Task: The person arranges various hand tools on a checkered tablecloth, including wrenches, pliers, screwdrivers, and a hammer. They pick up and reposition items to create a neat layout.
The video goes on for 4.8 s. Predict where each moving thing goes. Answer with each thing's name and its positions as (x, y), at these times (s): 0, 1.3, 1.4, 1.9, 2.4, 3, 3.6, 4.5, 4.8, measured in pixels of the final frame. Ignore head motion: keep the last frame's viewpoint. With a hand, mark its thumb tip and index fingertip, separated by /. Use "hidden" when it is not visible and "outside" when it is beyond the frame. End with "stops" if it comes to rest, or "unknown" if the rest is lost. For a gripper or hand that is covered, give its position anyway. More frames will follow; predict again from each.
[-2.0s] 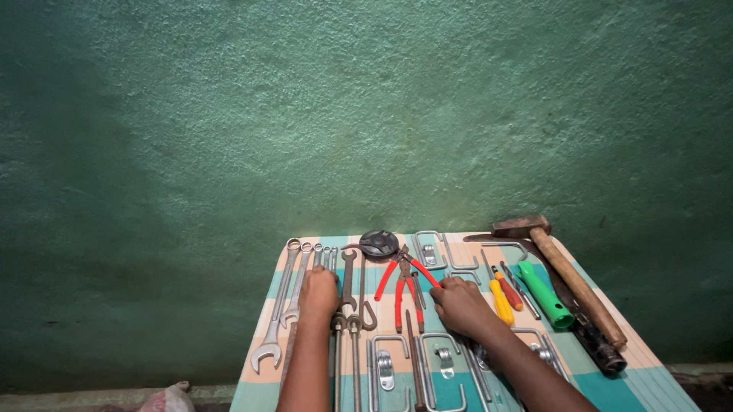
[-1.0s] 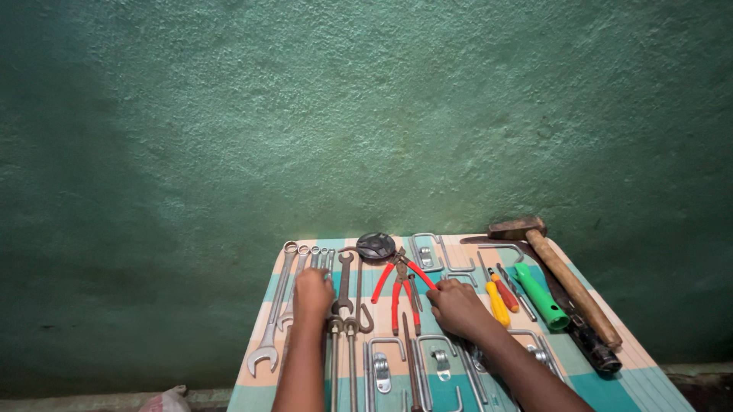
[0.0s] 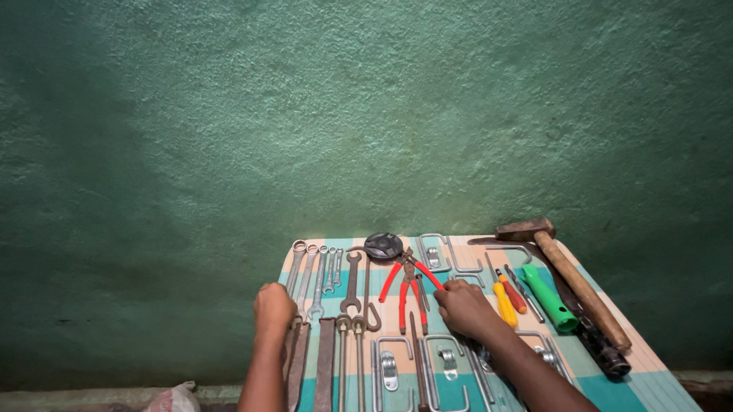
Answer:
left hand: (283, 298)/(284, 295) (301, 316)/(292, 287) (298, 321)/(296, 291) (296, 322)/(295, 294) (295, 319)/(291, 295) (318, 318)/(313, 293) (318, 316)/(312, 292) (293, 306)/(280, 305) (306, 326)/(297, 324)

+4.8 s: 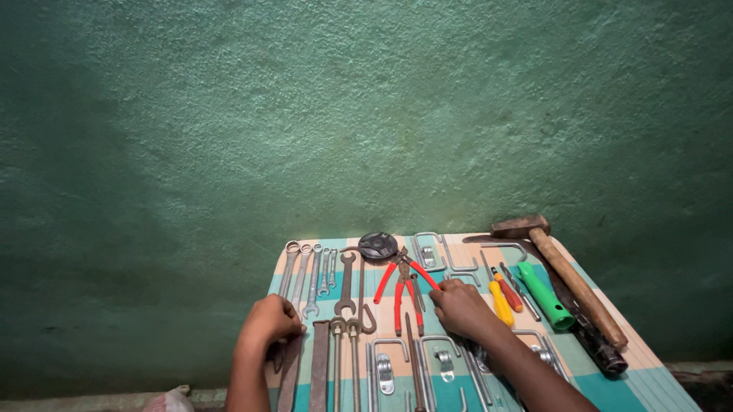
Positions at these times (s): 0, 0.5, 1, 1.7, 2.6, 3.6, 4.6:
left hand: (303, 328)/(294, 326) (309, 327)/(296, 322) (308, 323)/(295, 322) (311, 322)/(298, 321) (323, 289)/(316, 290) (319, 323)/(321, 316) (337, 320)/(340, 309)
right hand: (437, 310)/(437, 301) (438, 309)/(437, 301) (438, 309)/(436, 298) (486, 270)/(483, 258) (458, 308)/(465, 303) (452, 300)/(466, 303) (455, 300)/(464, 302)

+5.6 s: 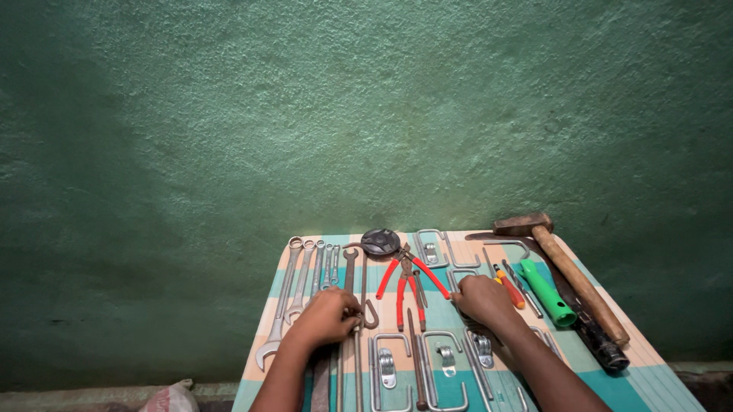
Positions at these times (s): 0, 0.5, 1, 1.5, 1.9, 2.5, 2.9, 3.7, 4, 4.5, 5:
long steel bolt with wing nut: (357, 364) (357, 363) (357, 363) (356, 362) (355, 360) (364, 345) (368, 346) (405, 334) (413, 328) stops
left hand: (355, 320)/(357, 310) (355, 323)/(353, 316) (355, 332)/(359, 312) (354, 326)/(357, 313) (351, 316)/(355, 310) (365, 296)/(371, 285) (368, 299)/(380, 284) (365, 293)/(373, 284) (366, 289)/(369, 290) stops
right hand: (453, 297)/(465, 299) (454, 297)/(465, 300) (455, 298)/(465, 300) (453, 298)/(465, 299) (453, 298)/(463, 300) (375, 297)/(376, 277) (371, 304)/(365, 288) (383, 294)/(379, 307) (377, 304)/(386, 298) (380, 305)/(388, 296) (378, 299)/(386, 296)

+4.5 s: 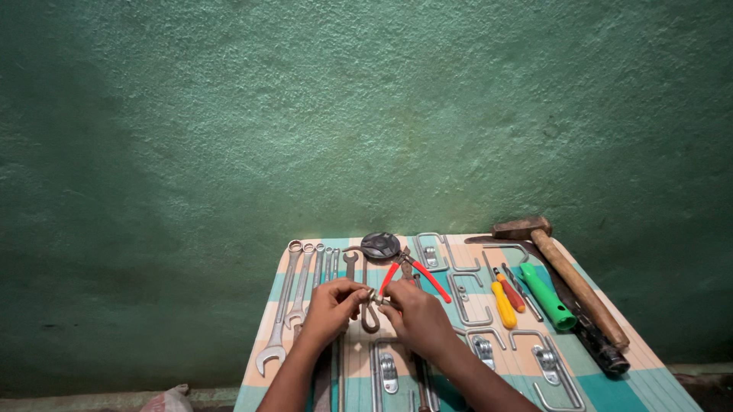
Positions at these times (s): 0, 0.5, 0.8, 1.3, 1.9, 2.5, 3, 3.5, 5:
long steel bolt with wing nut: (417, 327) (418, 328) (418, 325) (418, 323) (418, 324) (418, 320) (418, 320) (420, 320) (412, 295)

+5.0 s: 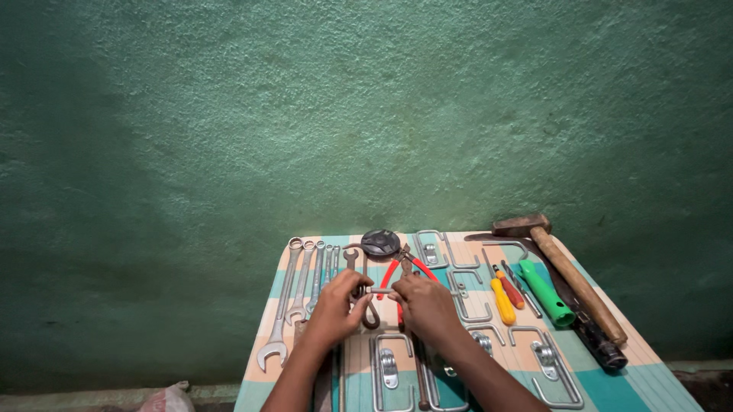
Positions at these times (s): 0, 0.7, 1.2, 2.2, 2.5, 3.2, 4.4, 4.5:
long steel bolt with wing nut: (412, 293) (410, 294) (411, 293) (412, 295) (411, 297) (384, 314) (353, 362) (353, 362)
left hand: (368, 296)/(368, 285) (372, 294)/(368, 275) (371, 303)/(369, 283) (373, 301)/(370, 288) (372, 302)/(372, 290) (362, 281)/(361, 270) (343, 329)/(347, 305) (340, 331)/(347, 306)
right hand: (389, 296)/(397, 294) (389, 296)/(397, 296) (390, 293)/(399, 295) (394, 292)/(402, 294) (392, 294)/(403, 295) (379, 312)/(377, 314) (388, 301)/(390, 299) (388, 302)/(390, 300)

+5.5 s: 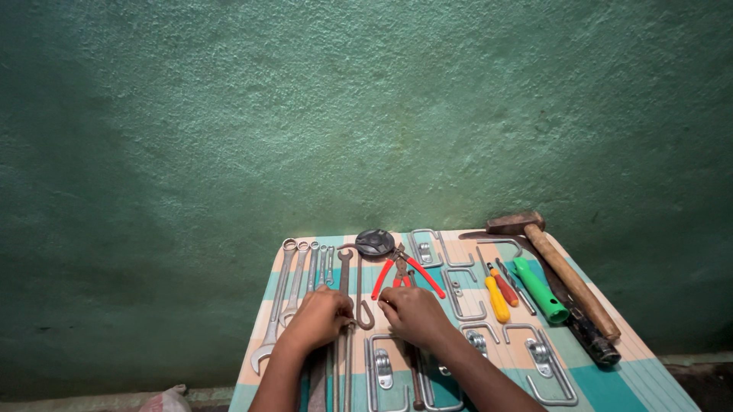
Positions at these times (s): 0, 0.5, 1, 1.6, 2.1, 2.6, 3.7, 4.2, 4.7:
left hand: (346, 322)/(348, 316) (344, 322)/(346, 319) (342, 324)/(348, 318) (344, 327)/(356, 313) (341, 321)/(352, 306) (347, 332)/(355, 314) (331, 322)/(338, 311) (333, 326)/(338, 311) (333, 333)/(338, 314)

